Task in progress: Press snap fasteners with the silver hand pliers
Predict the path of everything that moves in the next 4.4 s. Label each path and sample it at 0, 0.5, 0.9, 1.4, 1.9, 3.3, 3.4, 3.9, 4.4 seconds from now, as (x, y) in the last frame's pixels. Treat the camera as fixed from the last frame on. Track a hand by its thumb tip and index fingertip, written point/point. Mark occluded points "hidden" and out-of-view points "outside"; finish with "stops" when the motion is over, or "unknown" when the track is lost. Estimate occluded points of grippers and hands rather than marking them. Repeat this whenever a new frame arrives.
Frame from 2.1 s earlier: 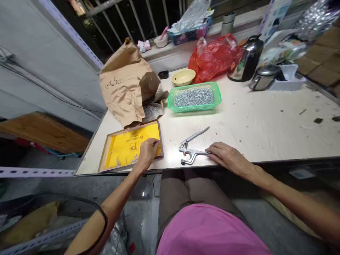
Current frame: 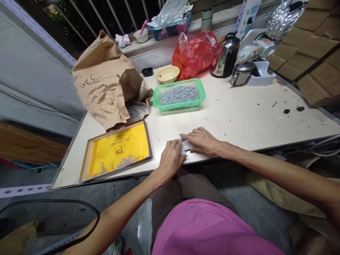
silver hand pliers: (184, 147) (189, 142) (188, 143) (175, 150) (174, 143) (176, 154) (177, 154) (180, 149) (182, 147)
left hand: (184, 155)/(183, 144) (189, 149)/(187, 140) (188, 146)/(186, 143) (201, 160)/(199, 152) (173, 177)/(176, 172) (140, 152)/(141, 154) (141, 152)/(142, 156) (167, 159)/(167, 161) (165, 158)/(169, 159)
right hand: (190, 149)/(181, 137) (193, 148)/(193, 141) (191, 144)/(193, 143) (191, 132)/(192, 132) (173, 164)/(172, 166) (189, 154)/(185, 153) (190, 157)/(185, 156) (197, 148)/(194, 150) (199, 146)/(196, 149)

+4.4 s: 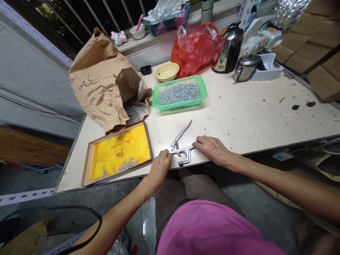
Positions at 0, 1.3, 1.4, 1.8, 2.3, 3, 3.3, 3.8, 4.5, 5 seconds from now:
silver hand pliers: (184, 148) (184, 148) (184, 148) (184, 148) (184, 147) (192, 140) (192, 139) (190, 139) (184, 155) (181, 153)
left hand: (167, 160)/(171, 161) (181, 158)/(179, 164) (181, 159)/(179, 164) (180, 159)/(179, 164) (180, 159)/(178, 167) (193, 149)/(190, 135) (193, 146)/(191, 144) (193, 154)/(194, 147) (208, 166)/(204, 155) (206, 172)/(204, 159)
right hand: (202, 147)/(199, 150) (202, 149)/(198, 150) (201, 149)/(199, 150) (198, 151)/(184, 128) (197, 149)/(192, 135) (197, 149)/(193, 137) (195, 146)/(197, 141) (198, 150)/(195, 141) (175, 161)/(175, 161) (159, 147)/(156, 146)

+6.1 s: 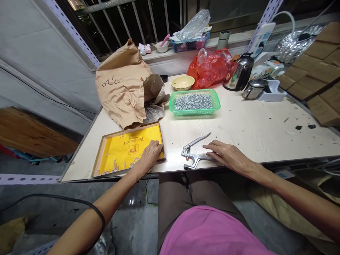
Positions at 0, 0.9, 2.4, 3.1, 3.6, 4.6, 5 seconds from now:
silver hand pliers: (194, 155) (194, 155) (194, 153) (196, 150) (203, 145) (193, 149) (191, 152)
left hand: (161, 149)/(160, 152) (189, 157)/(186, 159) (192, 161)/(189, 164) (198, 155)/(196, 149) (205, 153)/(204, 141) (211, 161)/(213, 152) (214, 163)/(216, 156)
right hand: (210, 154)/(203, 149) (211, 159)/(207, 159) (206, 157)/(197, 134) (206, 154)/(205, 144) (208, 153)/(206, 142) (208, 139)/(207, 138) (194, 147)/(194, 147)

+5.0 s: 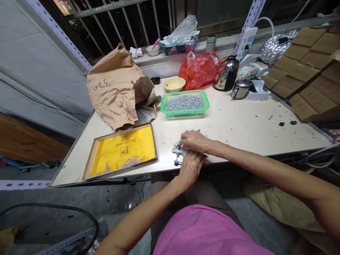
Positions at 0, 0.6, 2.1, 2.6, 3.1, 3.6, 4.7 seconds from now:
silver hand pliers: (181, 152) (180, 157) (185, 152) (185, 154) (183, 153) (185, 153) (193, 146)
left hand: (203, 161)/(205, 155) (154, 166)/(159, 162) (182, 155)/(177, 160) (180, 160)/(178, 163) (180, 160)/(177, 164) (183, 156)/(181, 153) (192, 152)/(192, 144)
right hand: (184, 146)/(184, 147) (168, 141)/(169, 144) (195, 154)/(196, 155) (195, 156)/(195, 153) (193, 157)/(188, 137) (193, 155)/(187, 143) (196, 152)/(198, 145)

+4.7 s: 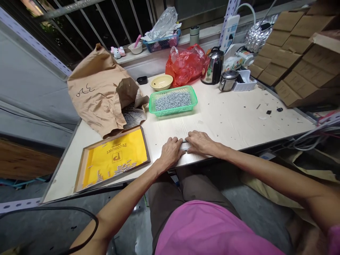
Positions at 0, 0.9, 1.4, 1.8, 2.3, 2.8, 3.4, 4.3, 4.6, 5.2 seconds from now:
silver hand pliers: (184, 145) (176, 143) (171, 159) (171, 159) (175, 152) (176, 151) (176, 151) (176, 151) (176, 151) (181, 148)
left hand: (184, 151)/(183, 143) (201, 171)/(196, 158) (129, 164)/(132, 160) (129, 164)/(130, 167) (165, 157)/(163, 160) (174, 156)/(169, 163) (176, 160)/(170, 167) (176, 160)/(171, 166) (175, 160)/(170, 168) (181, 156)/(180, 145)
right hand: (188, 150)/(189, 144) (166, 163)/(169, 164) (155, 117)/(155, 118) (177, 144)/(175, 140) (188, 151)/(190, 152) (192, 149)/(191, 151) (192, 150)/(190, 151) (187, 152)/(182, 138) (187, 152)/(184, 140) (188, 152)/(187, 144)

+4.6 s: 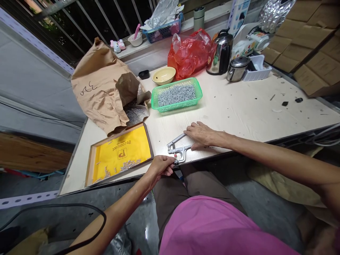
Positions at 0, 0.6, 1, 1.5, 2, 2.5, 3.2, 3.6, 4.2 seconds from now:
silver hand pliers: (180, 148) (185, 145) (190, 141) (191, 143) (177, 150) (177, 142) (174, 154) (178, 152) (180, 151)
left hand: (178, 157)/(174, 165) (185, 153)/(184, 142) (191, 149)/(189, 138) (192, 147)/(189, 142) (206, 161)/(204, 152) (156, 171)/(159, 166) (134, 161)/(135, 164) (158, 159)/(160, 157) (177, 155)/(173, 162)
right hand: (192, 149)/(188, 137) (192, 148)/(191, 140) (195, 148)/(194, 139) (194, 145)/(195, 142) (190, 129)/(191, 130) (171, 163)/(174, 164) (170, 128)/(168, 127) (192, 153)/(193, 154) (193, 152)/(193, 154)

